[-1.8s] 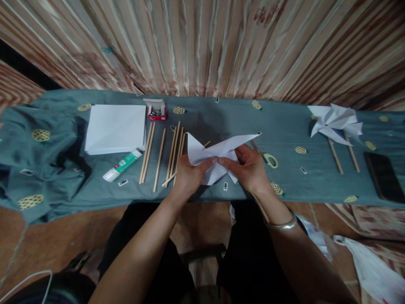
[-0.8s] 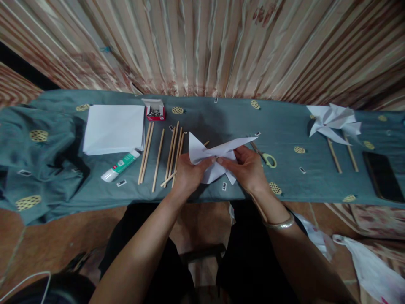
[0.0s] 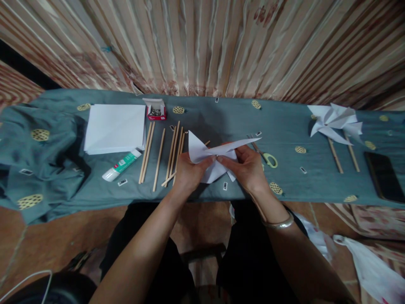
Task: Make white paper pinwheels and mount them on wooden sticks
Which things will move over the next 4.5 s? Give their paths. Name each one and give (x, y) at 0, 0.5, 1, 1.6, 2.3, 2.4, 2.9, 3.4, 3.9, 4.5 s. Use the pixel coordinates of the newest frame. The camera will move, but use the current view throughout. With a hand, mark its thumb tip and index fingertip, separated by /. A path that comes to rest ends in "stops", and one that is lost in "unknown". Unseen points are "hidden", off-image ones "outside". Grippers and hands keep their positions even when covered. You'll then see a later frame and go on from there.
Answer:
white paper pinwheel: (215, 158) (215, 158) (214, 160) (229, 171) (235, 175) (232, 174) (244, 186) (242, 184) (241, 184) (237, 174)
wooden stick: (173, 175) (173, 175) (173, 175) (201, 147) (220, 146) (218, 145) (237, 161) (242, 166) (243, 167) hidden
left hand: (215, 157)/(212, 156) (216, 159)/(210, 156) (214, 160)/(210, 158) (200, 149)/(203, 144) (226, 149)/(220, 145) (225, 148)/(219, 145) (243, 163)/(238, 160) (246, 166)/(243, 165) (244, 166)/(244, 164) (246, 172)/(239, 168)
right hand: (216, 158)/(221, 150) (216, 158)/(220, 149) (215, 159)/(221, 156) (234, 166)/(237, 158) (244, 170)/(243, 166) (244, 170)/(243, 167) (255, 191)/(252, 169) (251, 182)/(252, 167) (252, 185)/(250, 168) (245, 169)/(247, 159)

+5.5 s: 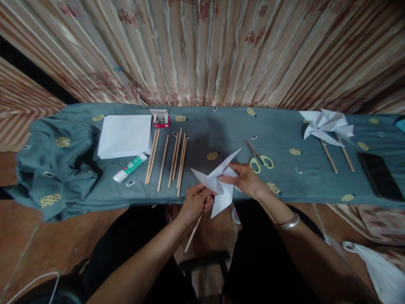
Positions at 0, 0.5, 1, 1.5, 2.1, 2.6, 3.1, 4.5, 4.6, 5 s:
white paper pinwheel: (217, 179) (214, 184) (209, 190) stops
wooden stick: (197, 223) (195, 230) (199, 232) stops
left hand: (218, 186)/(215, 195) (215, 193)/(213, 200) (211, 202)/(209, 205) unknown
right hand: (218, 180)/(217, 176) (216, 183)/(211, 179) (212, 188)/(206, 187) (211, 190)/(208, 190) (212, 189)/(211, 189) (212, 189)/(211, 189) (211, 189)/(215, 187) (212, 189)/(216, 186) (212, 190)/(216, 186) (213, 189)/(213, 187)

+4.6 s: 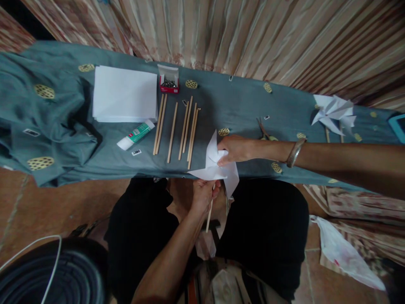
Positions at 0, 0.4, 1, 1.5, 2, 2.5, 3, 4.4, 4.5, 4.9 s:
white paper pinwheel: (216, 165) (216, 165) (216, 166) (225, 139) (234, 90) (235, 84) (244, 87) (250, 91) (247, 91) (246, 92)
wooden stick: (211, 203) (211, 203) (212, 203) (218, 182) (226, 138) (229, 130) (233, 133) (235, 135) stops
left hand: (220, 178)/(218, 184) (220, 176)/(218, 183) (221, 179)/(219, 185) (229, 153)/(224, 156) (239, 108)/(225, 108) (241, 125)/(232, 123) (242, 131)/(232, 128) (243, 134)/(234, 127) stops
right hand: (220, 165)/(224, 162) (220, 165)/(222, 163) (221, 166)/(226, 162) (265, 112)/(258, 104) (222, 148)/(219, 149) (224, 139)/(220, 141) (261, 119)/(252, 119) (271, 118)/(263, 120) (268, 119)/(260, 123) (280, 117)/(267, 126)

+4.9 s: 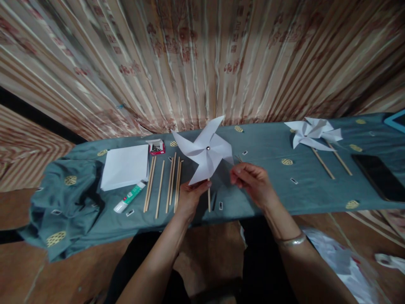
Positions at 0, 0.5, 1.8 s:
right hand: (233, 168)/(231, 173) (229, 169)/(231, 164) (235, 164)/(237, 152)

